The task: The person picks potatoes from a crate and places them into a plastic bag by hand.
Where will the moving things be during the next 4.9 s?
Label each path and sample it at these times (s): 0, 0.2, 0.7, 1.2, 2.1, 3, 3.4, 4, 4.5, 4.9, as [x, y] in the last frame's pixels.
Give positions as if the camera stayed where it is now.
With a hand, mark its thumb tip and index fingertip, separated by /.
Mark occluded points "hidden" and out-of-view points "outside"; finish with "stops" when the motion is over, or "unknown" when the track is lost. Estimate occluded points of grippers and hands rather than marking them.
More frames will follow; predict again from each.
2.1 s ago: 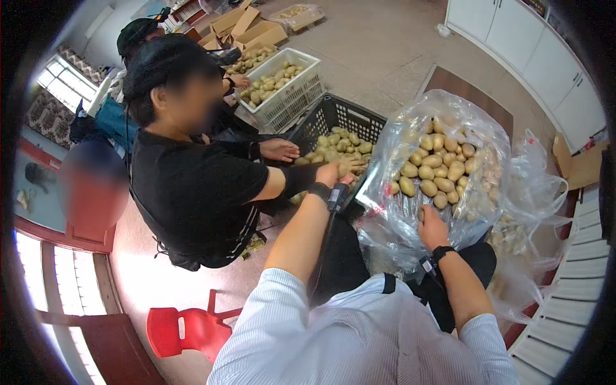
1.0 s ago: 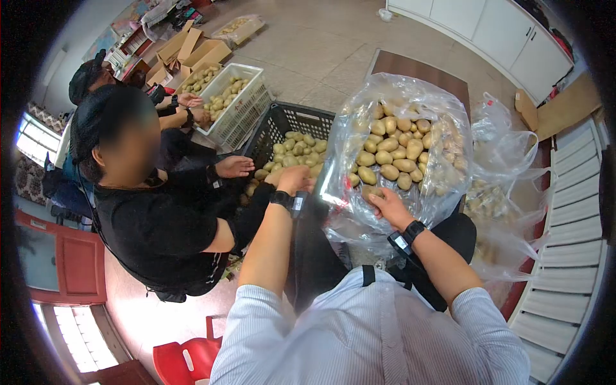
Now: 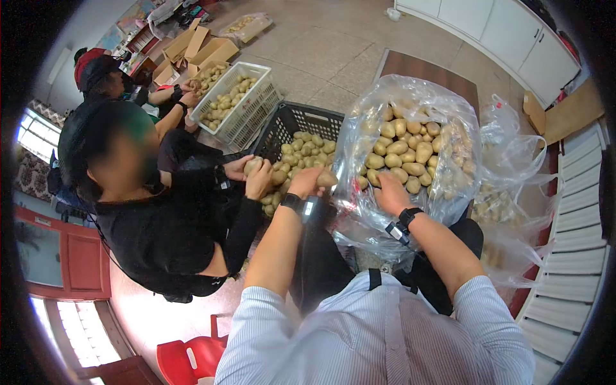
brownish oval potato: [325, 179] [316, 175] [308, 177] hidden hidden hidden hidden hidden hidden hidden
yellow-green potato: [373, 177] [373, 177] [374, 189] [382, 209] [383, 198] [336, 183] [319, 178] [312, 179] hidden hidden
tan oval potato: [398, 175] [398, 175] [398, 175] [398, 175] [398, 175] [398, 175] [398, 175] [374, 198] [371, 201] [374, 205]
left hand: [322, 166]/[325, 174] [309, 165]/[314, 174] [301, 169]/[302, 174] [299, 188]/[295, 189] [314, 168]/[317, 172] [333, 172]/[336, 176] [313, 166]/[317, 168] [308, 169]/[311, 169] [313, 185]/[306, 181] [307, 188]/[298, 189]
right hand: [379, 190]/[378, 175] [381, 187]/[376, 172] [383, 196]/[378, 186] [390, 215]/[387, 202] [383, 203]/[388, 189] [372, 189]/[371, 182] [411, 182]/[412, 167] [392, 196]/[383, 183] [377, 213]/[365, 197] [382, 212]/[375, 204]

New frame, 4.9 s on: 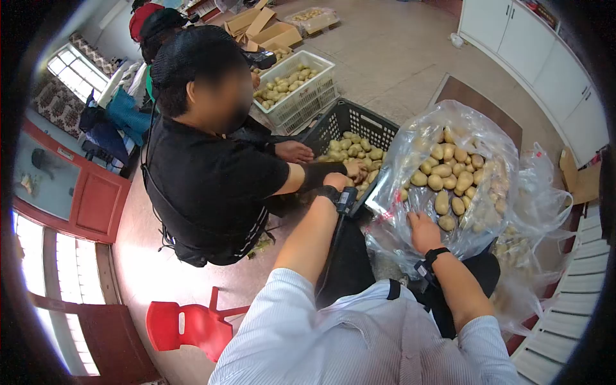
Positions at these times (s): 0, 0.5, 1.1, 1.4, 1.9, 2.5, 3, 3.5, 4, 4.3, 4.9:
tan oval potato: [411, 218] [422, 219] [400, 200] [386, 195] [374, 186] [353, 178] hidden hidden hidden hidden hidden
long yellow potato: [442, 202] [442, 202] [442, 202] [442, 202] [442, 202] [438, 199] [423, 217] [426, 215] [417, 213] [401, 200] [389, 194]
left hand: [350, 187]/[340, 186] [336, 183]/[333, 187] [372, 175]/[372, 176] [383, 177]/[384, 184] [379, 173]/[380, 180] [354, 185]/[350, 179] [343, 183]/[340, 182] [334, 184]/[334, 183] [351, 178]/[350, 179] [371, 170]/[372, 175] [389, 185]/[389, 188]
right hand: [416, 227]/[412, 218] [423, 225]/[423, 212] [400, 199]/[403, 196] [393, 191]/[394, 189] [402, 212]/[407, 201] [434, 214]/[440, 199] [427, 226]/[428, 212] [424, 223]/[430, 209] [417, 219]/[423, 209] [402, 207]/[405, 196] [396, 198]/[395, 191]

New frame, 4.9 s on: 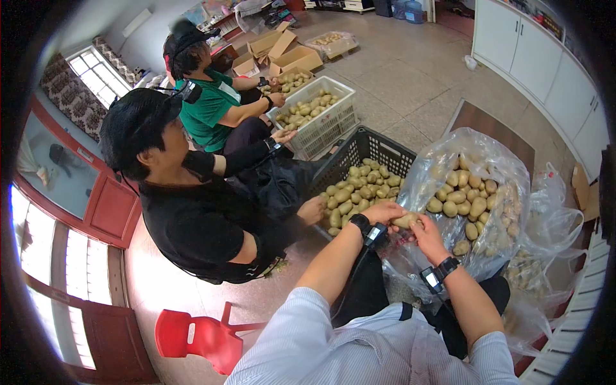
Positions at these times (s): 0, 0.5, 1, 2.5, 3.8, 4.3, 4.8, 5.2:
long yellow potato: [405, 220] [385, 205] [375, 204] hidden hidden hidden hidden hidden
small tan potato: [462, 247] [455, 240] hidden [445, 235] [384, 204] stops
left hand: [406, 212]/[406, 215] [385, 199]/[387, 202] [371, 212]/[366, 208] [382, 199]/[383, 201] [380, 193]/[380, 196] [370, 194]/[370, 197] stops
right hand: [412, 224]/[411, 217] [447, 243]/[452, 230] [455, 249]/[459, 237] [436, 240]/[445, 227] [485, 234]/[497, 230] [501, 224]/[511, 222] [505, 216]/[511, 224] [505, 220]/[506, 230]

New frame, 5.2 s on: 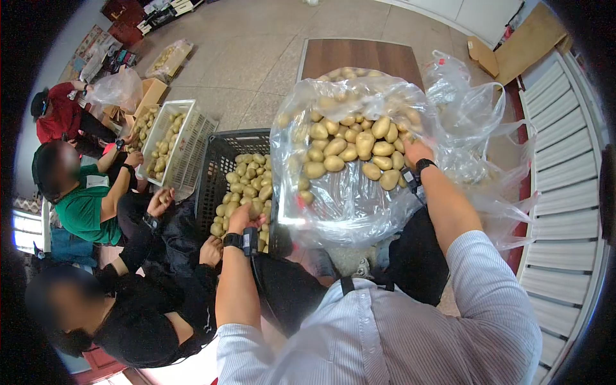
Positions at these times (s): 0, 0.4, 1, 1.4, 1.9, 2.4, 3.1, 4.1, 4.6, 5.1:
plump tan potato: [389, 179] [389, 179] [389, 179] [389, 179] [389, 179] [361, 189] [363, 203] [316, 219] [298, 217] [247, 202]
left hand: [247, 200]/[253, 204] [248, 199]/[253, 203] [258, 214]/[259, 215] [256, 215]/[252, 213] [255, 211]/[252, 209] [251, 215]/[248, 216] [243, 219]/[244, 220] [305, 210]/[313, 215] [290, 205]/[302, 210] [237, 195]/[246, 194]
right hand: [404, 139]/[413, 146] [397, 148]/[407, 144] [370, 180]/[383, 164] [383, 181]/[400, 172] [366, 199]/[378, 180] [356, 213]/[357, 193] [364, 215]/[359, 208] [317, 225]/[316, 205] [334, 220]/[334, 204] [373, 211]/[373, 190]

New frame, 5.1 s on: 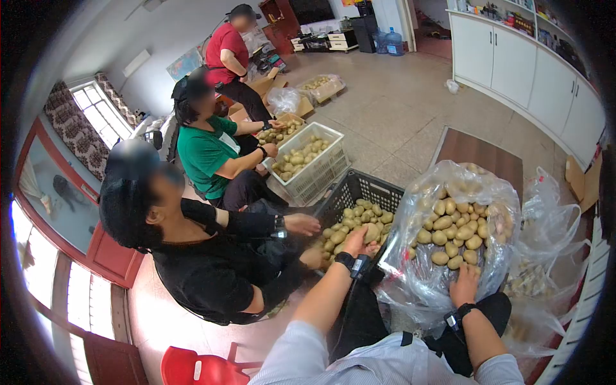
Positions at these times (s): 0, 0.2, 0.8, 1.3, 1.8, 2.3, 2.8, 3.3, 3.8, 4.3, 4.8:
plump tan potato: [370, 234] [361, 233] [359, 236] [355, 238] [353, 239] hidden hidden hidden hidden hidden hidden
oblong yellow potato: [472, 269] [472, 269] [473, 270] [474, 271] [465, 266] [465, 269] [457, 263] [423, 261] [398, 259] [386, 243] [362, 237]
left hand: [365, 224]/[372, 228] [356, 225]/[364, 229] [355, 228]/[360, 234] [358, 236]/[355, 236] [360, 246]/[350, 239] [347, 243]/[345, 242] [365, 232]/[367, 232] [388, 235]/[387, 236] [401, 244]/[405, 251] [389, 236]/[391, 241] [362, 229]/[365, 230]
right hand: [456, 283]/[463, 265] [459, 283]/[463, 265] [462, 281]/[464, 266] [461, 280]/[465, 264] [461, 274]/[469, 262] [461, 274]/[470, 262] [457, 269]/[466, 257] [422, 263]/[424, 258] [408, 257]/[406, 255] [424, 273]/[425, 264] [454, 277]/[460, 263]

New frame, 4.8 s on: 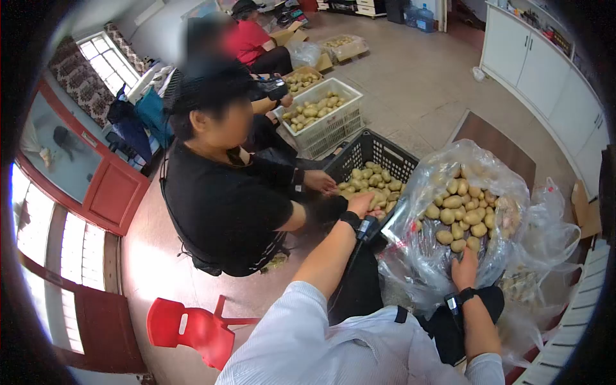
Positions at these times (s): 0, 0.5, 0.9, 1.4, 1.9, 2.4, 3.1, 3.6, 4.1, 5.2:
small yellow potato: [466, 271] [468, 267] [470, 263] [457, 270] [455, 267] [443, 258] [416, 231] [402, 223] [375, 206] hidden
smooth oval potato: [445, 237] [445, 237] [445, 237] [445, 237] [445, 237] [445, 237] [445, 237] [445, 237] [443, 235] [438, 250]
left hand: [373, 191]/[375, 193] [365, 200]/[363, 198] [367, 204]/[360, 204] [354, 204]/[349, 204] [352, 203]/[346, 203] [375, 199]/[375, 202] [393, 203]/[392, 206] [405, 212]/[404, 217] [372, 199]/[374, 202] [362, 207]/[355, 209]
right hand: [457, 260]/[465, 247] [453, 271]/[463, 255] [456, 274]/[462, 263] [460, 261]/[463, 257] [458, 258]/[457, 257] [446, 252]/[443, 250] [416, 235]/[414, 225] [408, 224]/[404, 227] [442, 244]/[444, 231] [443, 245]/[437, 249]

